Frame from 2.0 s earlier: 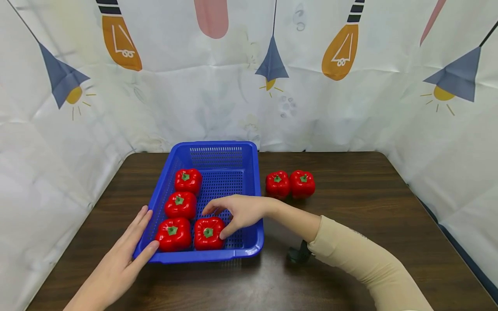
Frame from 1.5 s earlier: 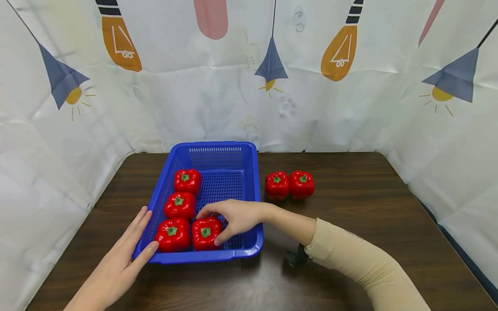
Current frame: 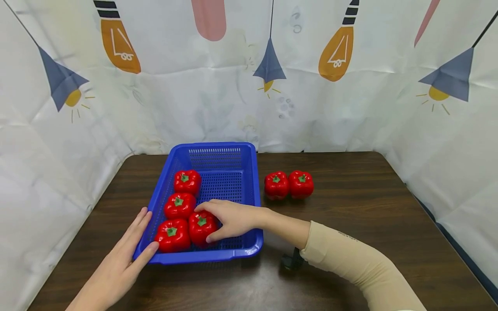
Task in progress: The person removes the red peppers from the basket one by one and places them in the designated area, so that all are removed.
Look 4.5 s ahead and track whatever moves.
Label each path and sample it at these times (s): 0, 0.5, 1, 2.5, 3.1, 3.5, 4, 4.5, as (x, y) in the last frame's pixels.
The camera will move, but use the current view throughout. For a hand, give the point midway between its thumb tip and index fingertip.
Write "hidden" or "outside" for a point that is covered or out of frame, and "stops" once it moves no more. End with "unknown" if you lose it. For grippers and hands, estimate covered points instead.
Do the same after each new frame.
red bell pepper: (204, 227) (205, 225) (211, 221) (238, 195) (249, 192) (257, 190) (270, 188) (281, 184)
right hand: (191, 228) (193, 227) (198, 223) (227, 195) (238, 191) (247, 189) (262, 186) (275, 181)

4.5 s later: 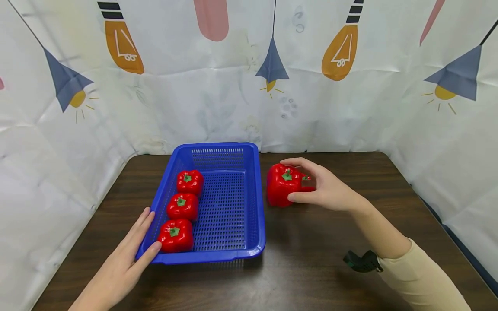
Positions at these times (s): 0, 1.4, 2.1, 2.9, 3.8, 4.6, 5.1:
red bell pepper: (284, 184) (307, 173) (324, 168) (337, 169) (332, 179) (329, 184) (330, 186)
right hand: (277, 181) (305, 170) (322, 164) (332, 165) (325, 177) (321, 183) (323, 183)

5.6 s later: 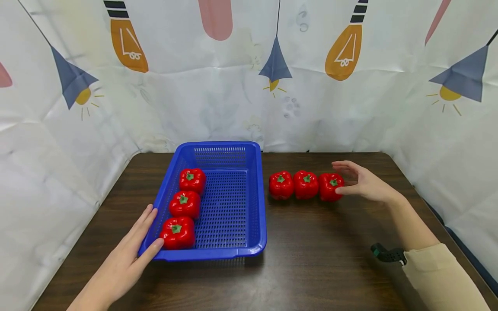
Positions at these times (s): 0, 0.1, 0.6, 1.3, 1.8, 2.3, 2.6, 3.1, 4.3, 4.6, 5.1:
right hand: (328, 177) (329, 175) (315, 169) (282, 167) (256, 178) (232, 185) (221, 187) (206, 184) (190, 180) (182, 174) (179, 181)

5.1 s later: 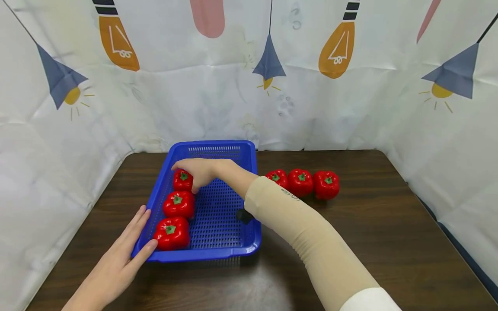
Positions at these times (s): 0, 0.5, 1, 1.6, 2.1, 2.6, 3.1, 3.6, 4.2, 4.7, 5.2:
red bell pepper: (184, 181) (191, 181) (193, 182) (191, 181) (192, 172) (194, 164) (199, 162) (205, 169) (221, 172) (241, 176) (257, 182)
right hand: (173, 181) (179, 180) (184, 185) (183, 182) (180, 171) (181, 161) (186, 159) (192, 166) (211, 169) (231, 173) (248, 179)

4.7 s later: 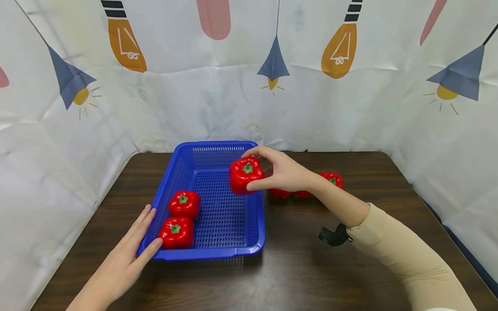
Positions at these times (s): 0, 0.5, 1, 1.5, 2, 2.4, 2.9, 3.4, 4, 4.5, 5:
red bell pepper: (247, 175) (263, 180) (272, 184) (281, 185) (285, 187) (285, 194) (283, 198) (284, 203) (283, 211) (284, 209) (280, 208)
right hand: (236, 173) (253, 179) (265, 181) (271, 182) (278, 186) (278, 191) (278, 196) (278, 201) (276, 209) (277, 207) (280, 205)

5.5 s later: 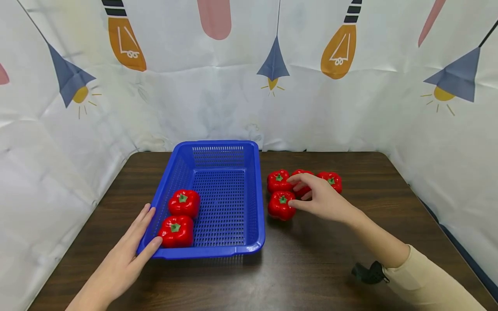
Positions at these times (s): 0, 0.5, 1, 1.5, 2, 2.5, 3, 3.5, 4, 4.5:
right hand: (282, 195) (258, 191) (237, 191) (219, 195) (201, 205) (192, 210) (186, 212) (181, 210) (182, 206) (186, 206)

